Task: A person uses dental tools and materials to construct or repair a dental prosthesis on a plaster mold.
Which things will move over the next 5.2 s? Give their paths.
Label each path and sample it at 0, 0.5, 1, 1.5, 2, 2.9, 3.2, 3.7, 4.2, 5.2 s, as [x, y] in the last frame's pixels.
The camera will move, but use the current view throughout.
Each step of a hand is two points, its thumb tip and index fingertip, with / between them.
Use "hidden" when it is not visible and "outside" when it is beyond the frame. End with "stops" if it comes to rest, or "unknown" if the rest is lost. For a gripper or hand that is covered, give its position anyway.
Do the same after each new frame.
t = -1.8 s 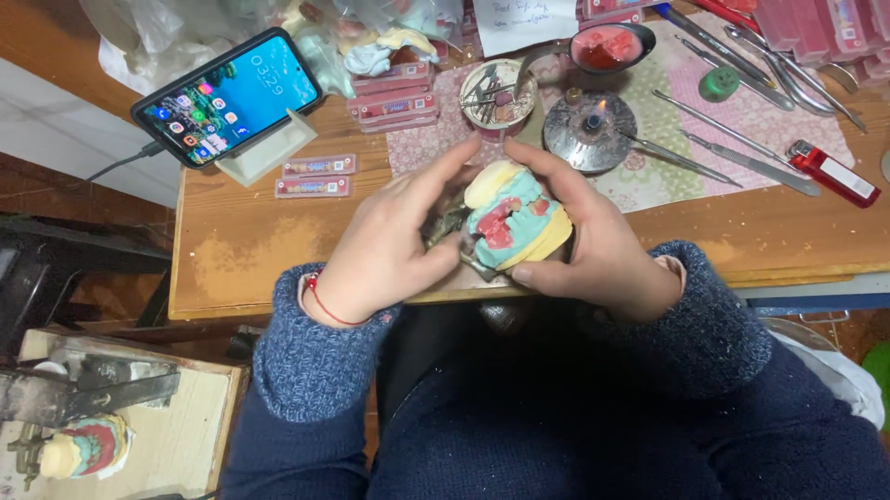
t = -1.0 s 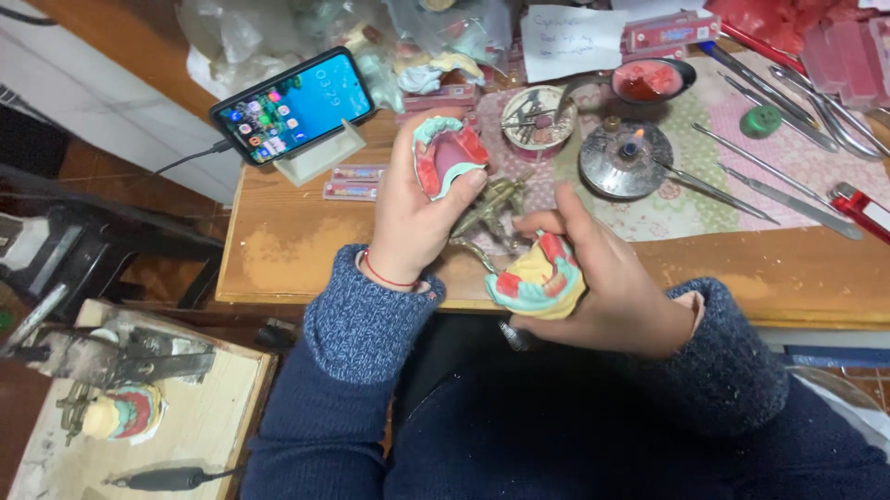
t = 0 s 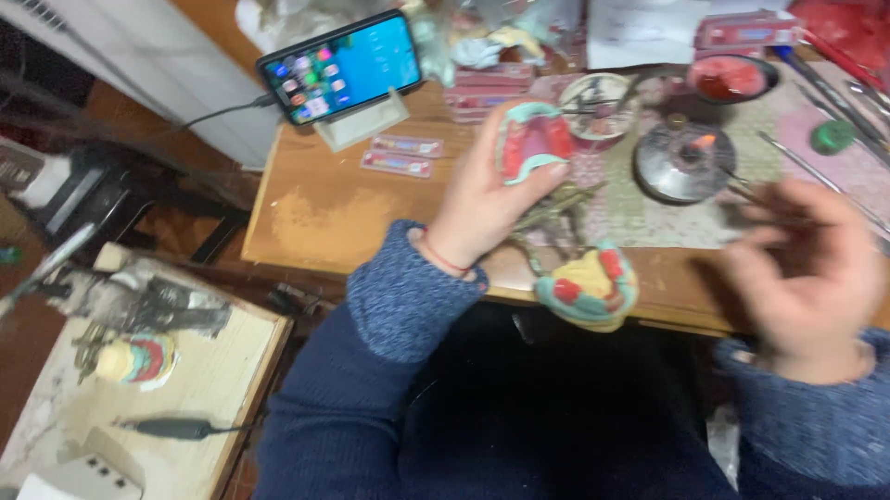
clear case of denture teeth: [396, 164] [396, 164] [396, 164] [404, 176] [391, 227] [404, 232] [389, 230] [425, 209] [447, 183] [447, 183]
clear case of denture teeth: [407, 144] [407, 144] [407, 144] [407, 144] [407, 144] [407, 144] [407, 144] [411, 167] [384, 253] [410, 245]
left hand: [563, 172]/[543, 109] [581, 164]/[561, 93] [580, 190]/[578, 109] [431, 223]/[415, 167] [409, 240]/[399, 205] [413, 252]/[403, 207] [408, 239]/[402, 209] [405, 177]/[413, 146] [379, 260]/[376, 234] [410, 270]/[399, 225]

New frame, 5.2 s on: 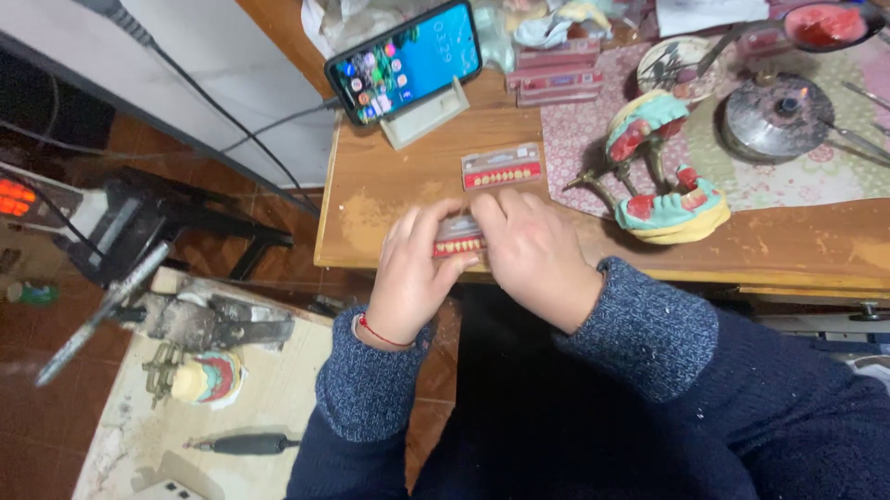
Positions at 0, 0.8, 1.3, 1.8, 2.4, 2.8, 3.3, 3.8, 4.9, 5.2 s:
dental plaster casts on metal articulator: [658, 169] [658, 169] [658, 169] [679, 170] [784, 180] [791, 183] [810, 190] [783, 208] [778, 192] [778, 191]
clear case of denture teeth: [502, 167] [486, 185] [486, 188] [493, 187] stops
clear case of denture teeth: [462, 236] [419, 176] [425, 161] stops
pointed metal wax spatula: [859, 147] [859, 147] [859, 147] [859, 147] outside outside outside outside outside outside
left hand: [474, 258]/[459, 213] [413, 202]/[400, 173] [475, 208]/[477, 177] [650, 178]/[637, 74] [733, 143]/[725, 80] [754, 154]/[753, 97] [739, 157]/[759, 106] [722, 159]/[740, 122] [745, 157]/[757, 105] [748, 157]/[753, 106]
right hand: [485, 238]/[482, 214] [496, 249]/[496, 203] [551, 299]/[530, 264] [887, 172]/outside outside/[868, 102] outside/[885, 117] outside/[861, 112] outside/[846, 113] [783, 161]/[829, 159] [786, 154]/[818, 162]

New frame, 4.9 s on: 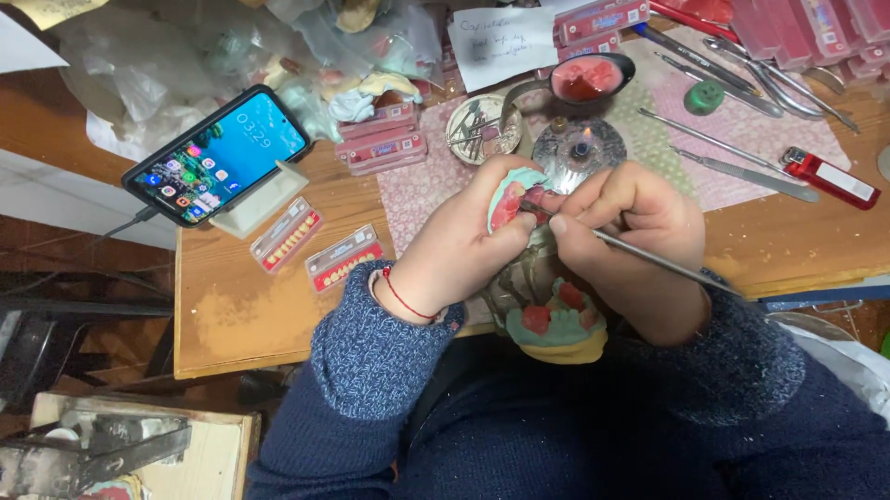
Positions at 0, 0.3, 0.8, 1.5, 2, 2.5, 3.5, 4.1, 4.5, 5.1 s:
pointed metal wax spatula: [637, 251] [633, 244] [626, 246] [604, 257] [592, 267] [587, 268] [595, 272] [593, 269] [583, 266] [529, 256]
left hand: [529, 224]/[533, 171] [529, 225]/[529, 172] [529, 226]/[528, 174] [524, 230]/[524, 173] [521, 225]/[524, 174] [519, 225]/[525, 173] [520, 222]/[525, 175] [522, 225]/[522, 174] [526, 227]/[519, 176] [517, 234]/[511, 187]
right hand: [556, 227]/[587, 226] [556, 221]/[580, 228] [556, 221]/[580, 231] [548, 235]/[572, 234] [537, 244]/[563, 238] [535, 246]/[555, 240] [538, 246]/[564, 244] [526, 238]/[563, 243] [523, 236]/[556, 242] [523, 237]/[519, 228]

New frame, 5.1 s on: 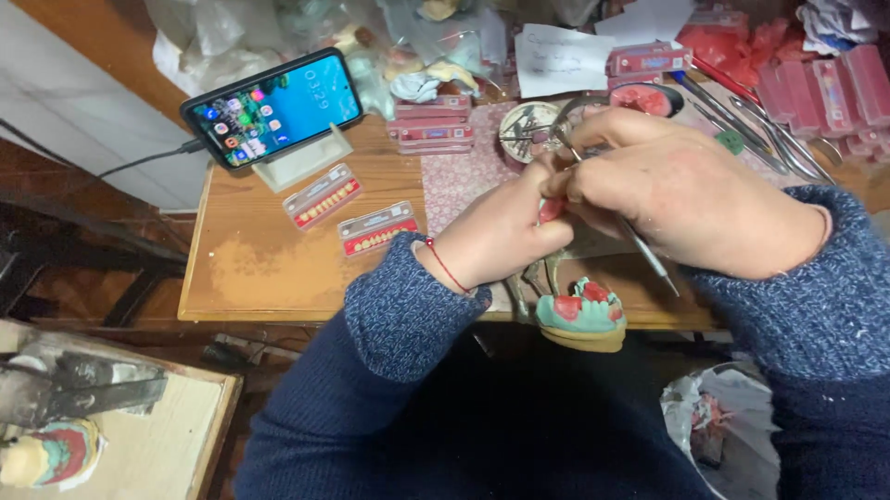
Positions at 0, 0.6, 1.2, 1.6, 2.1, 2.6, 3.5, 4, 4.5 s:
dental plaster casts on metal articulator: [563, 271] [567, 277] [558, 262] [558, 262] [558, 262] [559, 260] [582, 263] [570, 265] [577, 269]
pointed metal wax spatula: [623, 222] [608, 256] [715, 83] [700, 78] [699, 76] [710, 84] [716, 170] [695, 216] [707, 210]
left hand: [566, 224]/[565, 182] [579, 226]/[585, 209] [562, 220]/[560, 177] [564, 221]/[562, 174] [564, 219]/[564, 174] [567, 221]/[565, 174] [574, 237]/[589, 178] [569, 235]/[582, 185] [578, 235]/[586, 186]
right hand: [593, 217]/[597, 206] [569, 223]/[554, 201] [678, 84]/[717, 53] [652, 78]/[694, 65] [656, 76]/[705, 60] [668, 70]/[713, 65] [742, 201]/[748, 178] [733, 224]/[728, 202] outside

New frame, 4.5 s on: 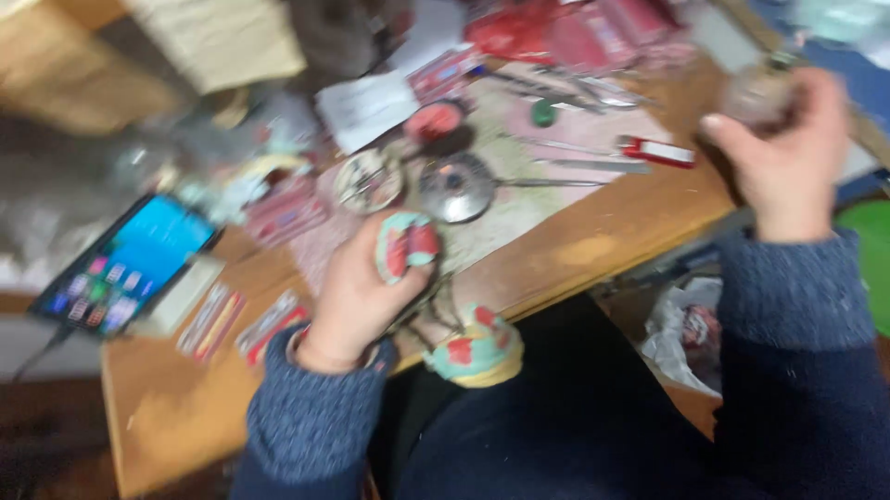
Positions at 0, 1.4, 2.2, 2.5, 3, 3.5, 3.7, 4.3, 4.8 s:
dental plaster casts on metal articulator: [439, 300] [442, 305] [442, 313] [440, 315] [450, 310] stops
flat metal scalpel: [592, 165] [592, 165] [592, 165] [572, 168] [489, 252] [447, 247] [444, 249] [438, 252] [433, 256]
translucent plastic bottle with nozzle: [762, 97] [483, 249] [729, 106] stops
left hand: [425, 270]/[411, 223] [424, 273]/[408, 218] [427, 274]/[428, 230] [426, 276]/[420, 238] [432, 273]/[420, 232] stops
right hand: [699, 134]/[752, 97] [465, 289]/[473, 230] [647, 150]/[657, 136] [594, 170]/[584, 158] [494, 260]/[481, 241] [426, 266]/[460, 265] [425, 268]/[460, 265] [427, 271]/[456, 265] [429, 276]/[451, 283]

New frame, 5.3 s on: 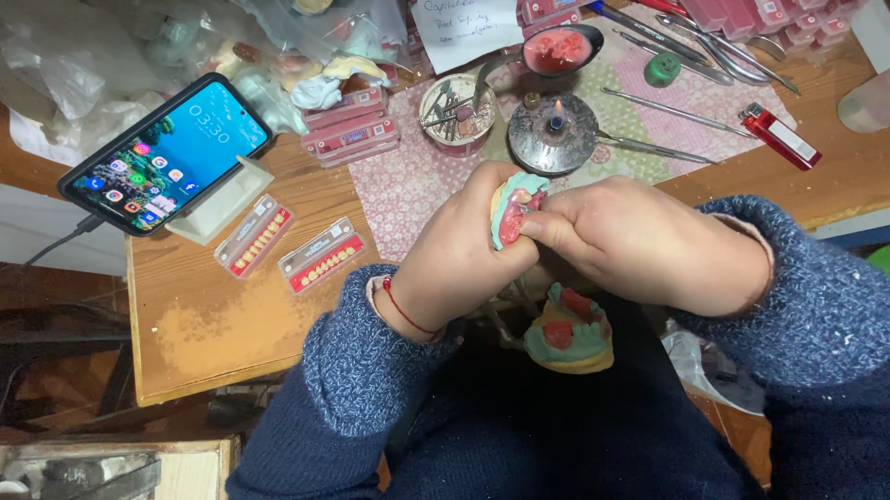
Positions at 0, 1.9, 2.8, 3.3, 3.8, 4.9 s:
dental plaster casts on metal articulator: [540, 275] [415, 198] [423, 197] [456, 172] stops
flat metal scalpel: hidden [846, 286] [769, 150] [769, 150] hidden hidden
left hand: [531, 229]/[520, 176] [418, 183]/[411, 126] [446, 211]/[398, 91] [333, 237]/[225, 164] [259, 284]/[256, 269] [313, 296]/[288, 254]
right hand: [524, 227]/[549, 242] [848, 312]/[853, 294] [561, 325]/[553, 246] outside unknown

